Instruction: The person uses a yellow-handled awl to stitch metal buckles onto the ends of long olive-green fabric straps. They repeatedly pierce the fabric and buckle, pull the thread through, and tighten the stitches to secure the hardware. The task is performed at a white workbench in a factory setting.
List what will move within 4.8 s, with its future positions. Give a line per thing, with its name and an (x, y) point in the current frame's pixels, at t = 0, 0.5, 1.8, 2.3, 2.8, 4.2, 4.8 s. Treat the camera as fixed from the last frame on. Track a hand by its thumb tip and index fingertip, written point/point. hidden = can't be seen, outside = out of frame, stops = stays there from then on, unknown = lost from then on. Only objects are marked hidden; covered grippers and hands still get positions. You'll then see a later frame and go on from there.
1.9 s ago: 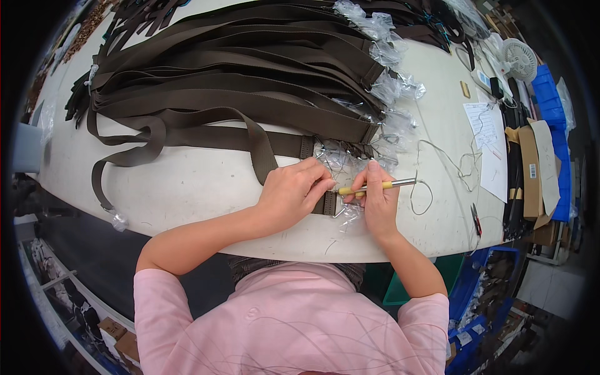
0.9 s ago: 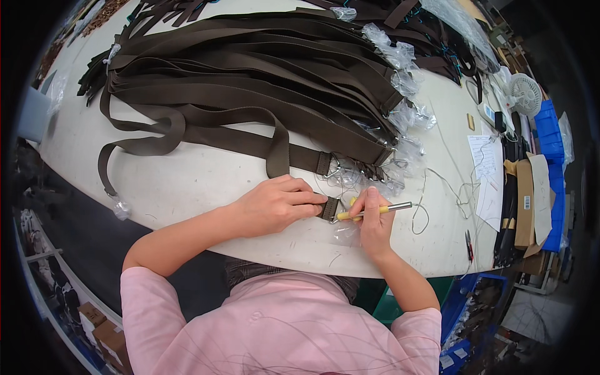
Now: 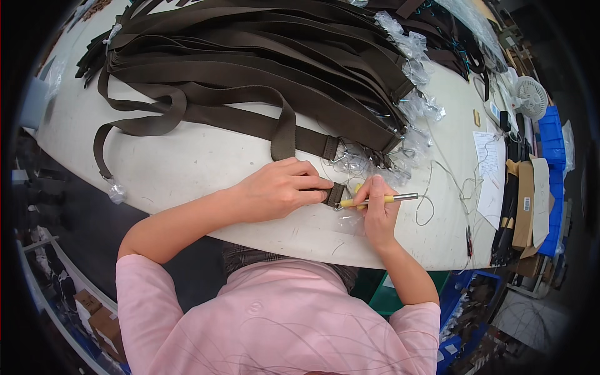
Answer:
yellow-handled corded awl: (378, 200) (389, 197) (375, 199) (375, 199) (375, 199) (378, 226) (395, 219)
olive-green strap with metal clasps: (286, 117) (285, 119) (284, 121) (285, 122) (285, 121) (270, 134) (267, 141)
left hand: (307, 201)/(316, 197) (322, 209)/(320, 199) (318, 205)/(319, 201) (317, 206)/(319, 201) (318, 205)/(319, 201) (315, 216)/(317, 203) (342, 212)/(353, 194)
right hand: (378, 175)/(354, 202) (398, 173)/(370, 199) (373, 175)/(353, 203) (373, 174)/(352, 201) (373, 174)/(353, 201) (352, 224)/(362, 222) (366, 215)/(383, 216)

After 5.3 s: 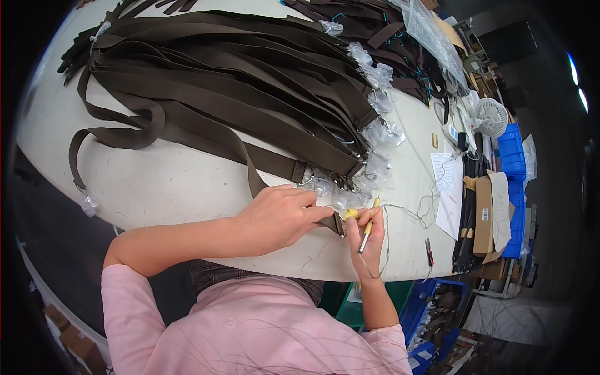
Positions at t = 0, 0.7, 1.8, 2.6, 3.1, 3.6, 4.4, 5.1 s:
yellow-handled corded awl: (368, 226) (355, 244) (335, 244) (336, 245) (334, 244) (333, 244) (358, 218) (352, 220)
left hand: (319, 231)/(328, 212) (299, 227)/(318, 217) (262, 241)/(297, 239) (272, 242)/(299, 243) (273, 244)/(297, 243) (267, 245)/(289, 242) (292, 235)/(304, 213) (289, 235)/(302, 214)
right hand: (344, 220)/(360, 221) (327, 240)/(343, 243) (309, 244)/(324, 244) (310, 246)/(324, 245) (310, 245)/(323, 245) (308, 245)/(322, 244) (359, 197)/(334, 219) (349, 200)/(336, 225)

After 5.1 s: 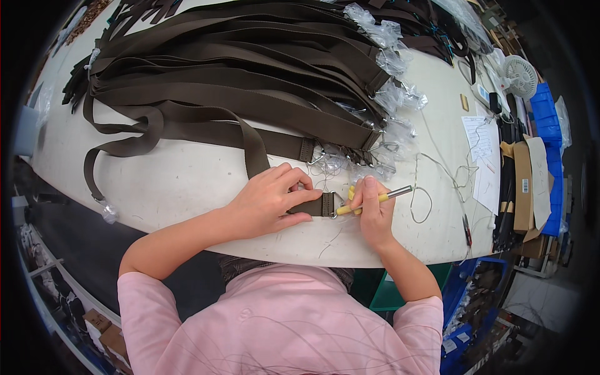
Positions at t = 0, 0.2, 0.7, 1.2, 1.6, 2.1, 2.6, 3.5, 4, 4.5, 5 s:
right hand: (368, 177)/(357, 206) (366, 178)/(351, 205) (364, 178)/(349, 204) (363, 177)/(350, 205) (364, 177)/(350, 204) (381, 169)/(365, 200) (380, 167)/(359, 196) (360, 167)/(345, 189) (358, 168)/(343, 189) (358, 167)/(342, 188) (378, 182)/(364, 184)

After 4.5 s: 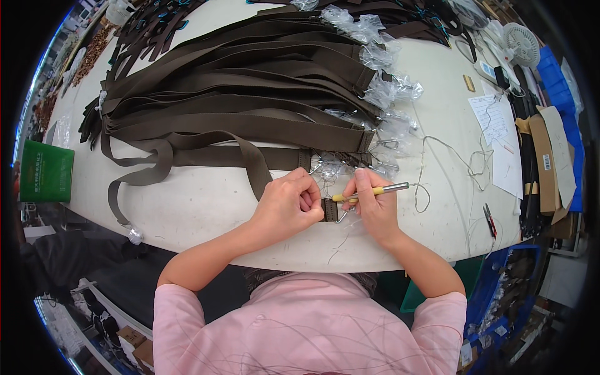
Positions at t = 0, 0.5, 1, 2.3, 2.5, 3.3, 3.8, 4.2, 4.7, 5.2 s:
yellow-handled corded awl: (370, 192) (387, 199) (375, 217) (360, 211) (361, 212) (365, 215) (364, 209) (365, 211) (366, 216) (367, 210)
olive-green strap with metal clasps: (250, 154) (243, 160) (235, 163) (236, 169) (235, 171) (239, 173) (235, 174) (235, 174) (237, 174) (240, 173)
left hand: (314, 206)/(311, 202) (289, 232)/(304, 203) (303, 210)/(317, 199) (312, 207)/(321, 200) (308, 205)/(320, 192) (310, 213)/(319, 208) (309, 207)/(320, 201) (309, 208)/(321, 202) (311, 211)/(322, 204) (314, 212)/(319, 206)
right hand: (357, 170)/(346, 193) (377, 183)/(364, 187) (345, 227)/(353, 206) (334, 200)/(329, 190) (334, 203)/(330, 191) (331, 209)/(331, 194) (331, 201)/(330, 191) (333, 202)/(332, 191) stops

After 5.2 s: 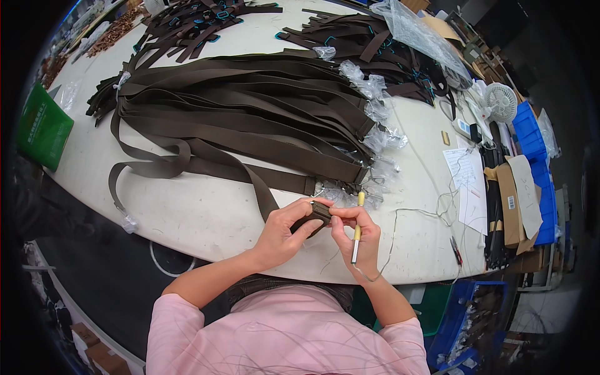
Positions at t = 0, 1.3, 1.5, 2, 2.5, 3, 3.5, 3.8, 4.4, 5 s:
yellow-handled corded awl: (358, 228) (356, 229) (356, 229) (354, 231) (351, 243) (342, 244) (339, 243) (354, 236) (356, 188) (336, 243)
olive-green strap with metal clasps: (257, 184) (254, 185) (254, 185) (252, 186) (252, 185) (255, 187) (257, 187) (235, 167) (169, 163) (169, 163)
olive-green strap with metal clasps: (228, 172) (228, 172) (228, 172) (228, 172) (228, 172) (228, 172) (228, 172) (228, 172) (228, 172) (216, 194)
left hand: (317, 225)/(321, 221) (315, 218)/(321, 216) (315, 219)/(321, 217) (314, 218)/(316, 220) (310, 227)/(317, 220) (306, 240)/(314, 233) (299, 239)/(315, 232) (243, 207)/(254, 197) (260, 184)/(262, 164) (288, 253)/(291, 252)
right hand: (333, 220)/(334, 213) (329, 220)/(330, 215) (329, 220)/(329, 216) (328, 222)/(328, 217) (323, 234)/(329, 232) (320, 242)/(320, 231) (316, 240)/(318, 228) (330, 228)/(333, 219) (343, 189)/(343, 186) (304, 254)/(321, 237)

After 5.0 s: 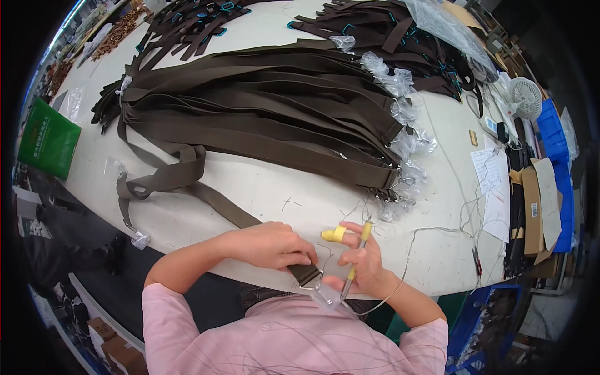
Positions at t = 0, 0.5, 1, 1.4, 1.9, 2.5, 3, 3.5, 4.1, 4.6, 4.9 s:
yellow-handled corded awl: (356, 261) (355, 243) (377, 240) (351, 234) (366, 214) (359, 237) (356, 233) (344, 237) stops
olive-green strap with metal clasps: (227, 208) (226, 198) (230, 202) (228, 202) (228, 193) (231, 184) (232, 182) (238, 185) (239, 181) (222, 190) (224, 185)
left hand: (305, 268)/(309, 266) (293, 228)/(308, 216) (317, 237)/(314, 221) (300, 224)/(319, 210) (311, 221)/(312, 213) (314, 226)/(311, 217) (317, 219)/(315, 212) (300, 230)/(300, 224) (294, 231)/(300, 220) (303, 222)/(301, 215) (294, 213)/(305, 196)
right hand: (321, 270)/(340, 256) (335, 242)/(343, 244) (351, 244)/(357, 225) (337, 234)/(334, 227) (341, 210)/(351, 216) (340, 227)/(349, 233) (333, 226)/(343, 233) (331, 235)/(334, 236) (330, 234)/(334, 234) (329, 235)/(346, 239) (326, 233)/(343, 238)

